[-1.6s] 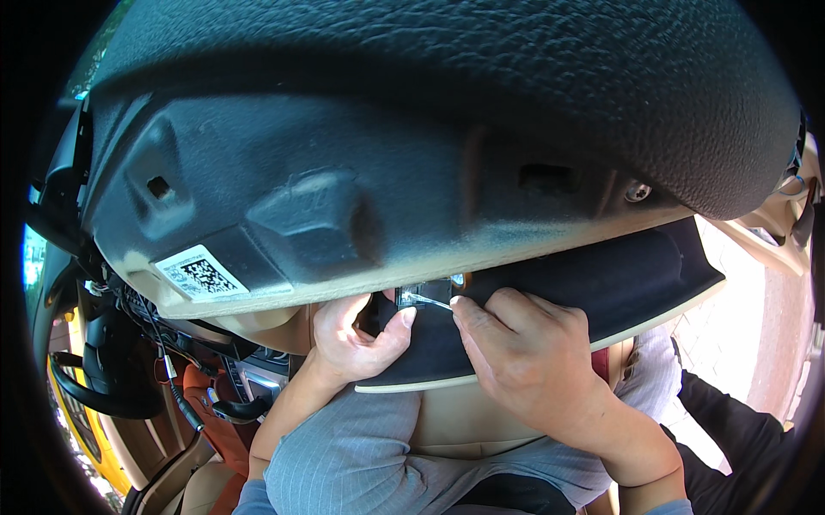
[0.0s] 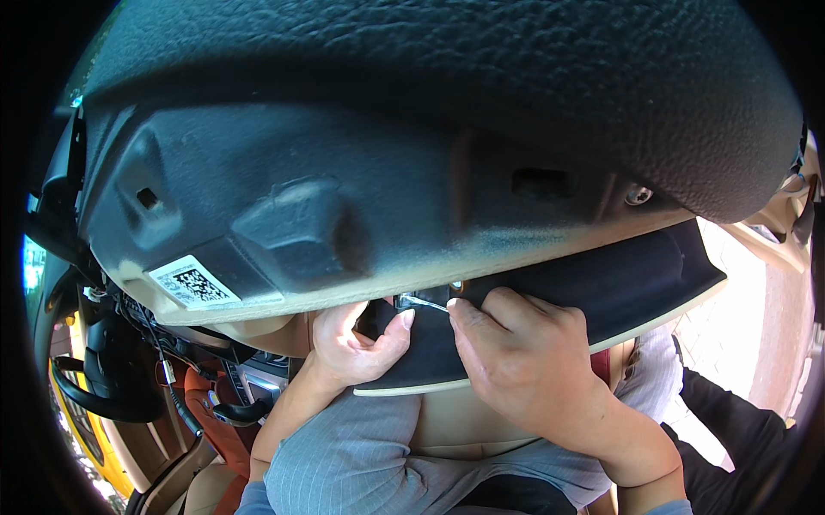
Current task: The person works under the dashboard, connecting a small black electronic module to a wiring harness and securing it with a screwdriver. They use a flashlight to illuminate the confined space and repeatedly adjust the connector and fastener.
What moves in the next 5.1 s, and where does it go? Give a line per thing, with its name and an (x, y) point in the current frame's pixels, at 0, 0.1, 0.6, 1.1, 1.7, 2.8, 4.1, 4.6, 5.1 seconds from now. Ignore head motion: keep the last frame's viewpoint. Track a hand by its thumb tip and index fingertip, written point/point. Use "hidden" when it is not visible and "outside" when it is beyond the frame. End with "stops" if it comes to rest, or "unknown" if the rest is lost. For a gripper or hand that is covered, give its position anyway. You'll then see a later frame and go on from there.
right hand: (475, 342)/(464, 309) (475, 343)/(465, 309) (473, 335)/(464, 309) (476, 343)/(469, 313) (475, 342)/(471, 314) (478, 346)/(468, 305) (479, 331)/(477, 309) (476, 328)/(484, 317) (471, 322)/(480, 315)

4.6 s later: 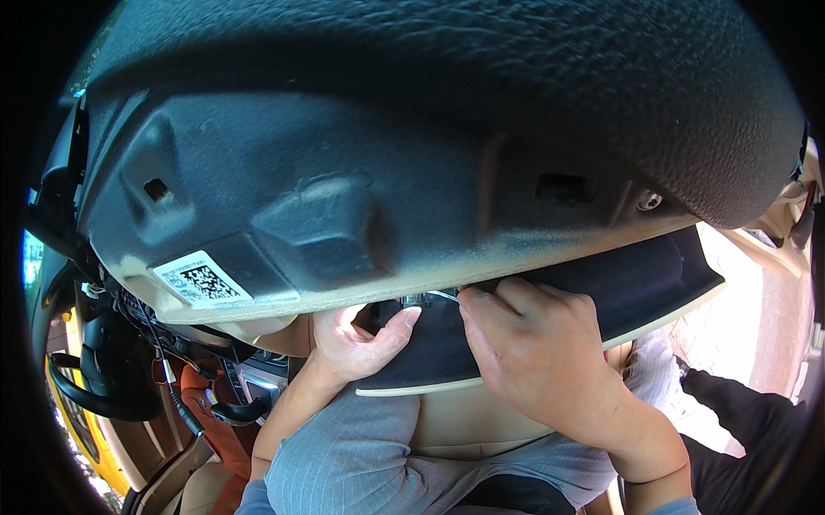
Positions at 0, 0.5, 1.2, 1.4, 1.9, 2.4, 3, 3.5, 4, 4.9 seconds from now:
right hand: (481, 328)/(489, 317) (476, 322)/(485, 316) (474, 320)/(472, 302) stops

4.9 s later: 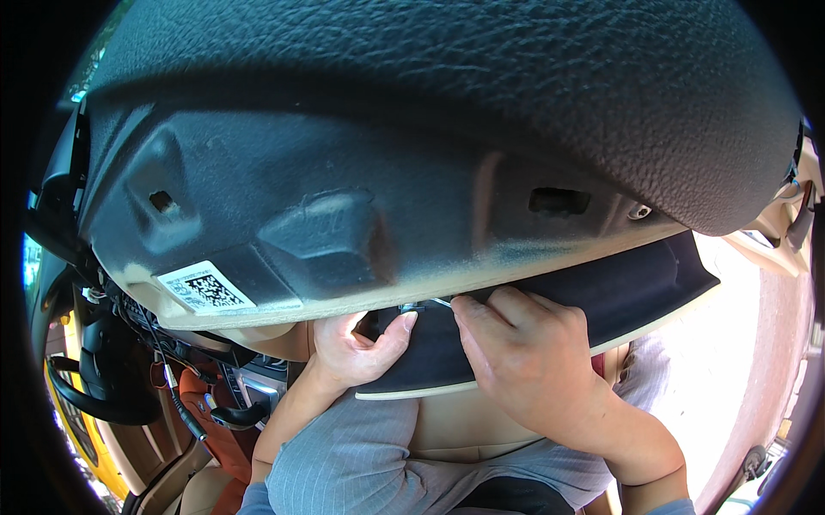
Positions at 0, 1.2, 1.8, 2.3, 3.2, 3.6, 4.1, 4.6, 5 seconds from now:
right hand: (480, 329)/(469, 305) (475, 332)/(466, 307) (470, 327)/(462, 306) (471, 328)/(463, 307) (475, 338)/(476, 321) (472, 327)/(464, 303) (472, 334)/(465, 308) (470, 329)/(462, 306) (472, 342)/(471, 320)

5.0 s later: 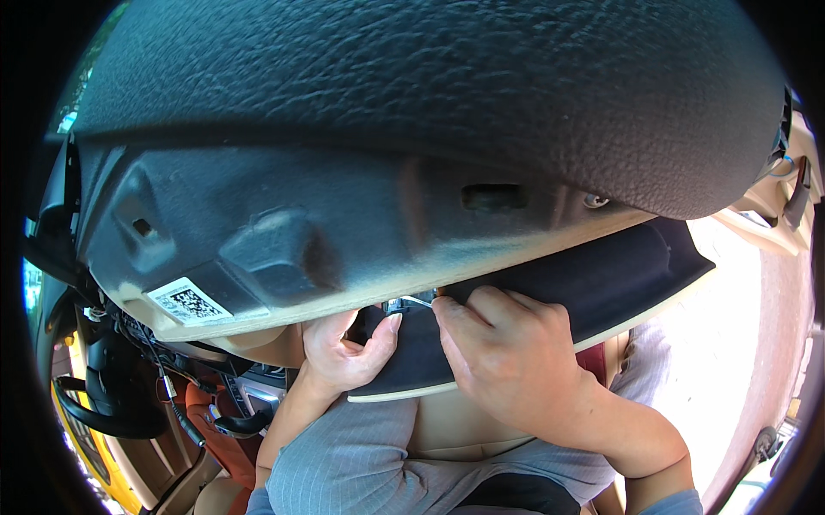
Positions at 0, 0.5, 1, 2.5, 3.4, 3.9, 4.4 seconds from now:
small blue-handled screwdriver: (421, 303) (420, 303) (420, 302) (418, 302) (416, 303) (421, 302) (470, 308)
right hand: (459, 341)/(457, 319) (455, 329)/(444, 306) (458, 339)/(461, 325) (452, 328)/(444, 306) (457, 340)/(454, 313) (459, 337)/(456, 311) (424, 306)/(432, 268)

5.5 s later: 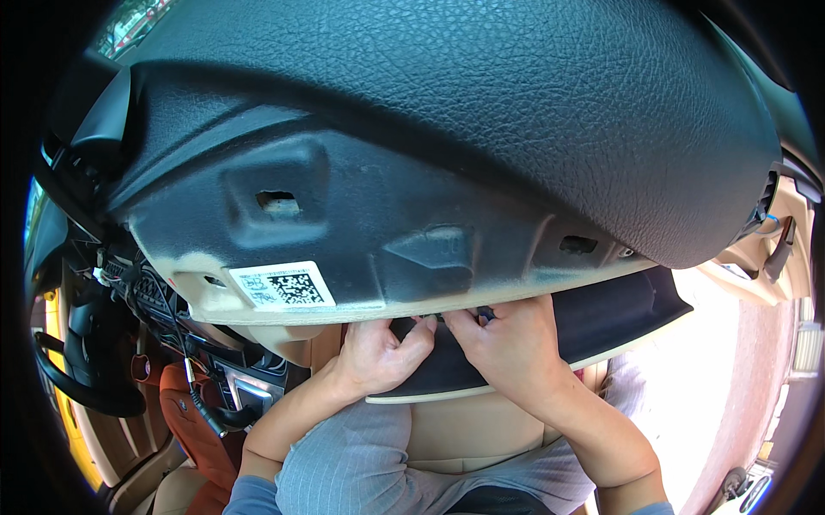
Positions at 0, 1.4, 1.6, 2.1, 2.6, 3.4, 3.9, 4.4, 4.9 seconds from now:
small blue-handled screwdriver: (483, 318) (577, 222) (582, 226) (599, 240) stops
small black wiring connector: (432, 317) (416, 271) (408, 265) (401, 252) (405, 247) (412, 252) (422, 257) (429, 258) (429, 258)
black flashlight with gold ring: (481, 288) (481, 288) (481, 288) (481, 288) (481, 288) (481, 288) (551, 284) (665, 365) (678, 374)
left hand: (424, 323)/(430, 305) (401, 286)/(415, 244) (398, 283)/(409, 235) (405, 266)/(412, 218) (407, 260)/(411, 212) (406, 264)/(413, 228) (416, 271)/(424, 229) (437, 282)/(437, 236) (441, 283)/(430, 235)
right hand: (445, 300)/(453, 294) (590, 244)/(580, 228) (574, 225)/(565, 212) (618, 373)/(616, 364) (560, 388)/(555, 379) (541, 293)/(537, 250) (553, 286)/(568, 258) (663, 369)/(681, 334) (674, 382)/(693, 343)

